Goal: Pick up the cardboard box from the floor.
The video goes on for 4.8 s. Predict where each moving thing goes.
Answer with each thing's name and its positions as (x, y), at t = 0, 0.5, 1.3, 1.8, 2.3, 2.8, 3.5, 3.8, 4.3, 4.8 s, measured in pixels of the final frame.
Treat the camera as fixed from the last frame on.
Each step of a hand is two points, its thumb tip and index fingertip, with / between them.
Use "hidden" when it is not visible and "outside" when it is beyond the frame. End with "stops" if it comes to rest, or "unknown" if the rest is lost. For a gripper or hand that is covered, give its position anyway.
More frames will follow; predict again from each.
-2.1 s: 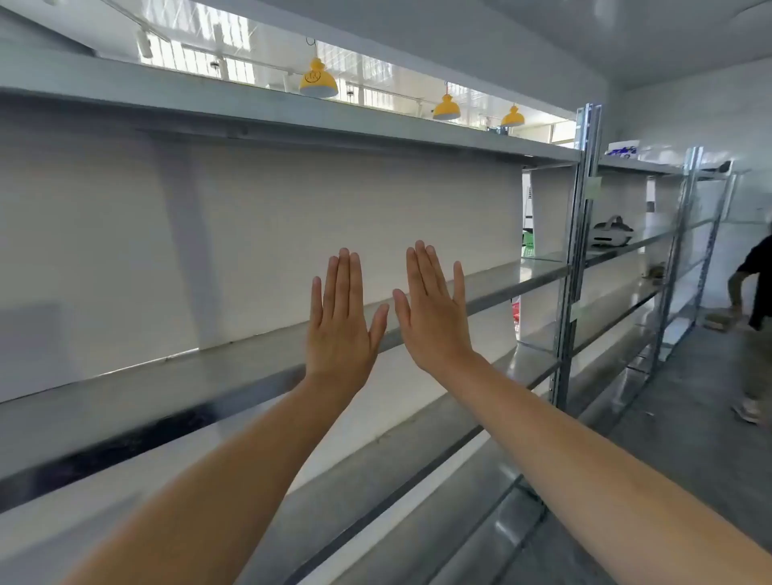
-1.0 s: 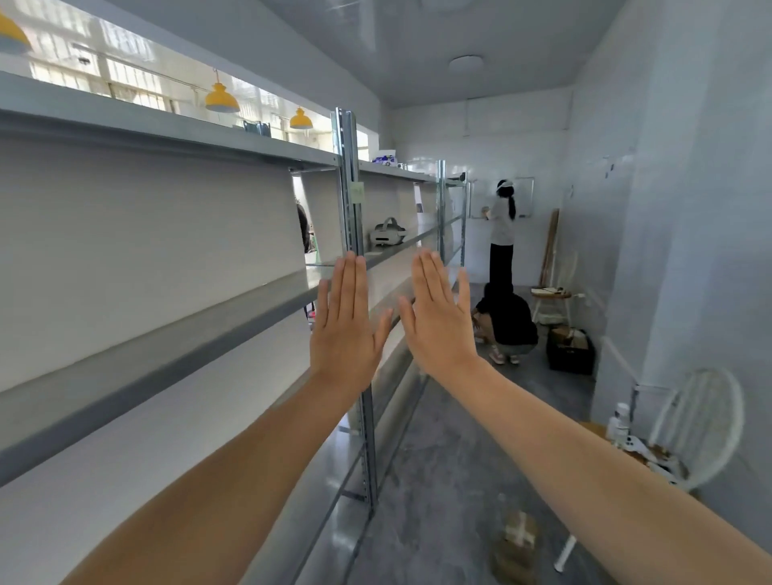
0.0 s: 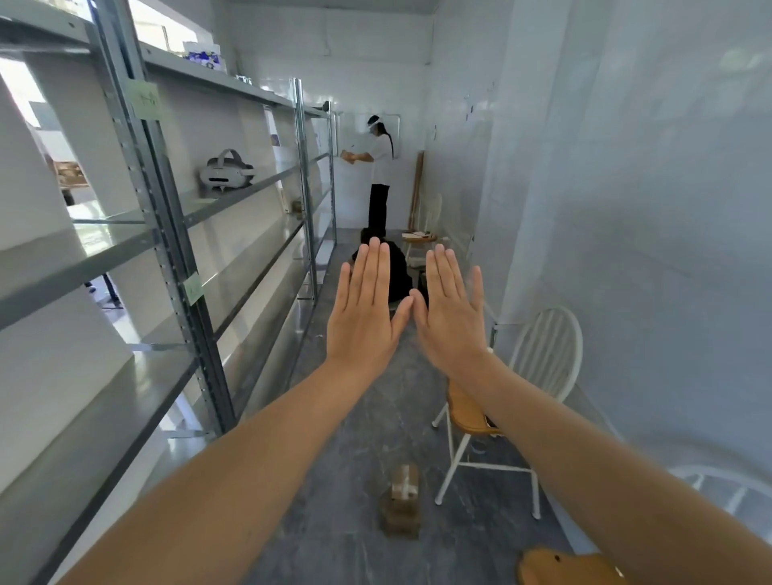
left hand: (406, 295)/(378, 248) (378, 265)/(359, 228) (389, 267)/(372, 237) (426, 260)/(412, 235) (430, 273)/(416, 251) (401, 284)/(391, 267) (400, 311)/(391, 298) (403, 351)/(391, 344) (394, 433)/(387, 432) (388, 483)/(389, 495)
right hand: (418, 289)/(435, 253) (385, 266)/(405, 239) (393, 266)/(409, 246) (430, 263)/(440, 245) (434, 275)/(441, 261) (406, 286)/(414, 274) (406, 313)/(413, 305) (410, 352)/(417, 346) (416, 431)/(421, 428) (416, 476)/(420, 482)

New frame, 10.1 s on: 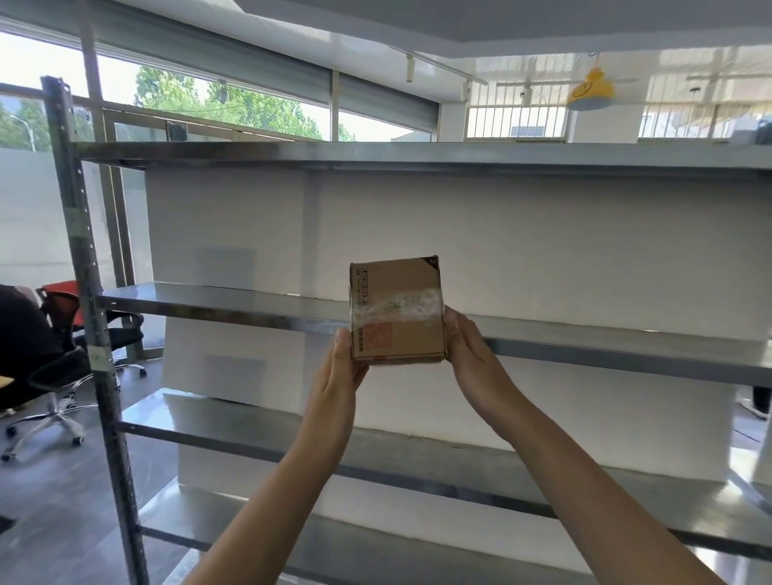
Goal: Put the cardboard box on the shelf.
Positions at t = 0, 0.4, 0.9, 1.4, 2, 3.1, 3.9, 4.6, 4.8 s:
small taped cardboard box with green note: (397, 310) (418, 330) (414, 335) (416, 314) (416, 310) (425, 331) (414, 309) (422, 312) (449, 310)
left hand: (344, 333)/(382, 326) (359, 341)/(380, 317) (358, 337)/(370, 313) (368, 338)/(368, 303) (384, 331)/(381, 305) (371, 321)/(357, 312) (338, 305)/(346, 287) (349, 316)/(357, 291) (382, 319)/(387, 295)
right hand: (448, 313)/(425, 313) (467, 298)/(430, 321) (466, 297)/(434, 309) (460, 310)/(438, 297) (465, 334)/(444, 318) (444, 368)/(475, 326) (487, 312)/(463, 301) (493, 312)/(473, 287) (521, 306)/(495, 287)

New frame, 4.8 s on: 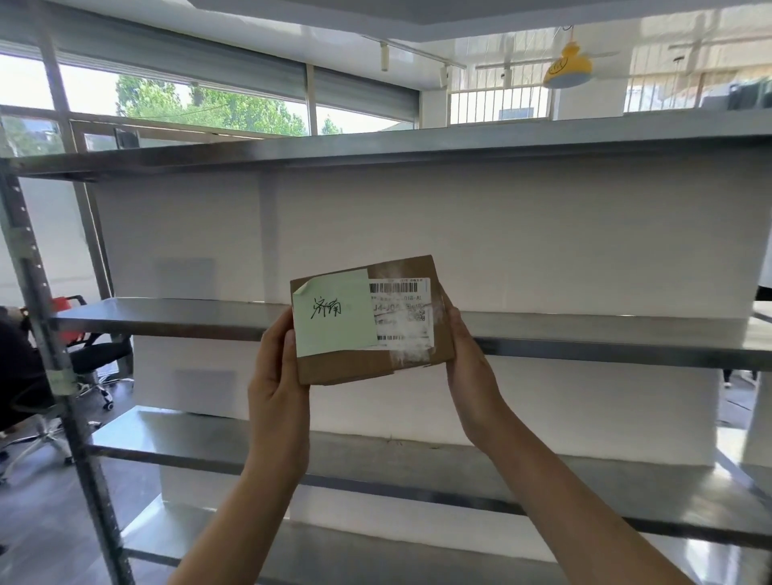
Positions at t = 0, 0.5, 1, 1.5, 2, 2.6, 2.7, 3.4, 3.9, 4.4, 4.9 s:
small taped cardboard box with green note: (372, 320) (413, 336) (326, 395) (85, 474) outside outside outside outside outside outside outside
left hand: (293, 336)/(301, 308) (339, 351)/(348, 322) (235, 434)/(244, 396) outside outside outside unknown
right hand: (451, 310)/(428, 288) (484, 321)/(456, 298) (398, 367)/(365, 350) (203, 410)/(156, 402) outside outside outside outside outside outside outside

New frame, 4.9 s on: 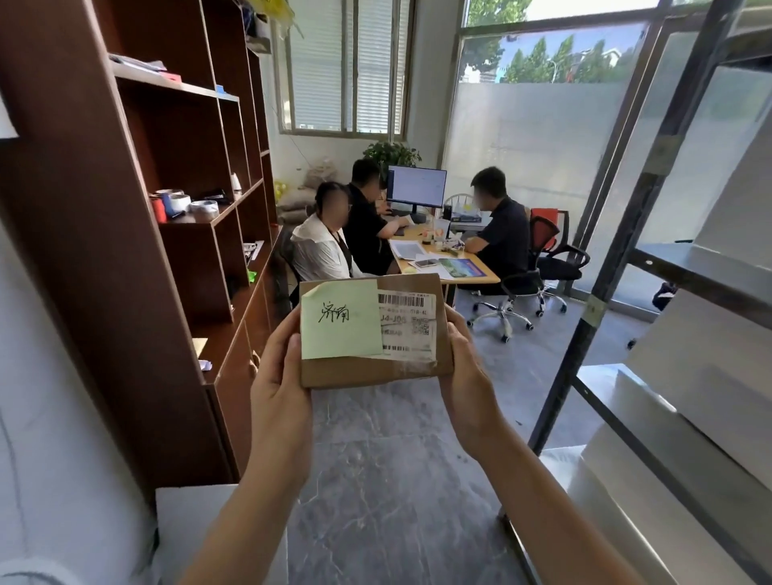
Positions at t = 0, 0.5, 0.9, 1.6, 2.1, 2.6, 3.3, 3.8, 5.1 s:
small taped cardboard box with green note: (375, 330) (348, 321) (375, 289) (458, 277) (463, 267) (432, 251) (440, 245) (474, 237) (553, 309)
left hand: (295, 337)/(304, 306) (284, 321)/(293, 295) (323, 282)/(327, 260) (419, 271)/(423, 255) (422, 260)/(430, 245) (395, 246)/(402, 234) (410, 238)/(416, 229) (444, 231)/(449, 221) (532, 297)/(543, 297)
right hand: (448, 326)/(426, 301) (414, 315)/(396, 298) (426, 283)/(409, 274) (501, 273)/(487, 264) (507, 264)/(495, 257) (472, 249)/(463, 242) (476, 246)/(469, 239) (510, 235)/(503, 232) (585, 324)/(581, 322)

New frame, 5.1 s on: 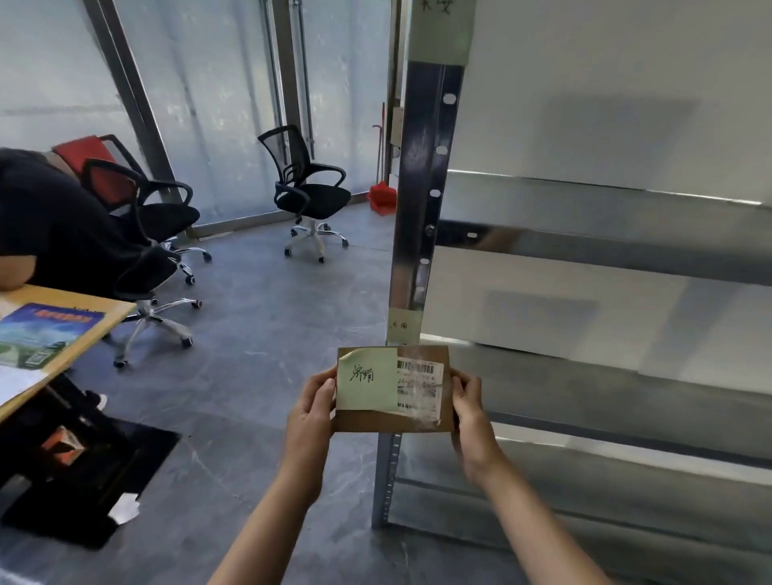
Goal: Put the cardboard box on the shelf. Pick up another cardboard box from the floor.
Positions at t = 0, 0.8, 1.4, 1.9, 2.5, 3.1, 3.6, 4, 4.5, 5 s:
small taped cardboard box with green note: (393, 388) (417, 388) (465, 393) (499, 362) (499, 354) (490, 369) (494, 372) (494, 372) (494, 372) hidden
left hand: (329, 384)/(347, 372) (358, 371)/(377, 361) (408, 377)/(423, 362) (444, 360)/(455, 342) (454, 344)/(465, 339) (449, 351)/(458, 354) (473, 333)/(467, 326) (647, 378)/(650, 350) outside unknown
right hand: (452, 376)/(439, 374) (469, 388)/(460, 383) (517, 395)/(507, 390) (547, 357)/(539, 357) (539, 352)/(532, 350) (532, 368)/(519, 361) (554, 374)/(550, 356) (700, 414)/(712, 388) outside unknown

